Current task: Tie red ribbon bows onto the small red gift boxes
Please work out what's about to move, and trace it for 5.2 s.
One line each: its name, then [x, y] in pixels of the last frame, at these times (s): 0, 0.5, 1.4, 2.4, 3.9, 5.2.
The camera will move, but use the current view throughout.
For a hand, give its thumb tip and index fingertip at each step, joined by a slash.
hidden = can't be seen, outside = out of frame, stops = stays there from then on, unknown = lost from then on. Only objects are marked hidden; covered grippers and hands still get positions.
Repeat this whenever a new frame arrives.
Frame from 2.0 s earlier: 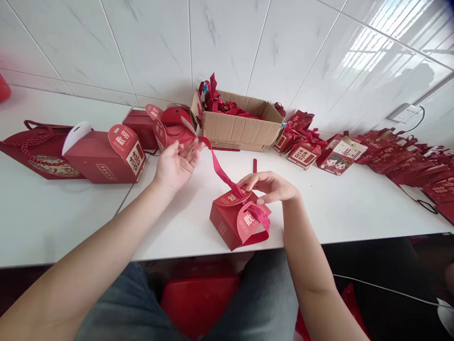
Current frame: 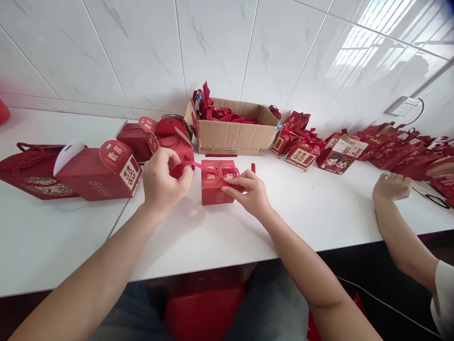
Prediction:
small red gift box: [218, 183] [217, 185] [218, 187] [223, 191] [229, 204] [233, 209]
red satin ribbon: [204, 168] [207, 173] [208, 167] [210, 179] [221, 189] [233, 167]
left hand: [185, 168]/[178, 165] [198, 194]/[181, 201] [207, 172]/[204, 158] [215, 183]/[225, 181] [223, 200]/[231, 195] [253, 148]/[244, 157]
right hand: [222, 188]/[223, 180] [226, 192]/[225, 183] [242, 171]/[243, 201] [230, 177]/[241, 194] [245, 178]/[243, 183] [228, 169]/[233, 179]

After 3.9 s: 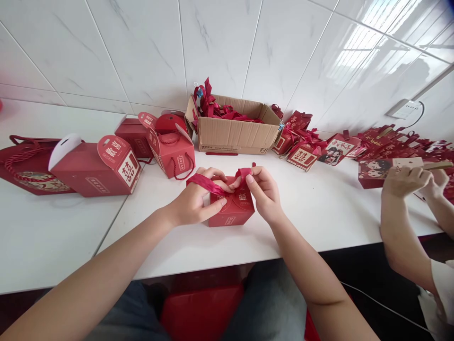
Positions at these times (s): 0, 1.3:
red satin ribbon: [223, 188] [236, 165]
left hand: [224, 199]/[232, 194] [257, 146]/[247, 156]
right hand: [248, 177]/[245, 182] [231, 167]/[235, 178]

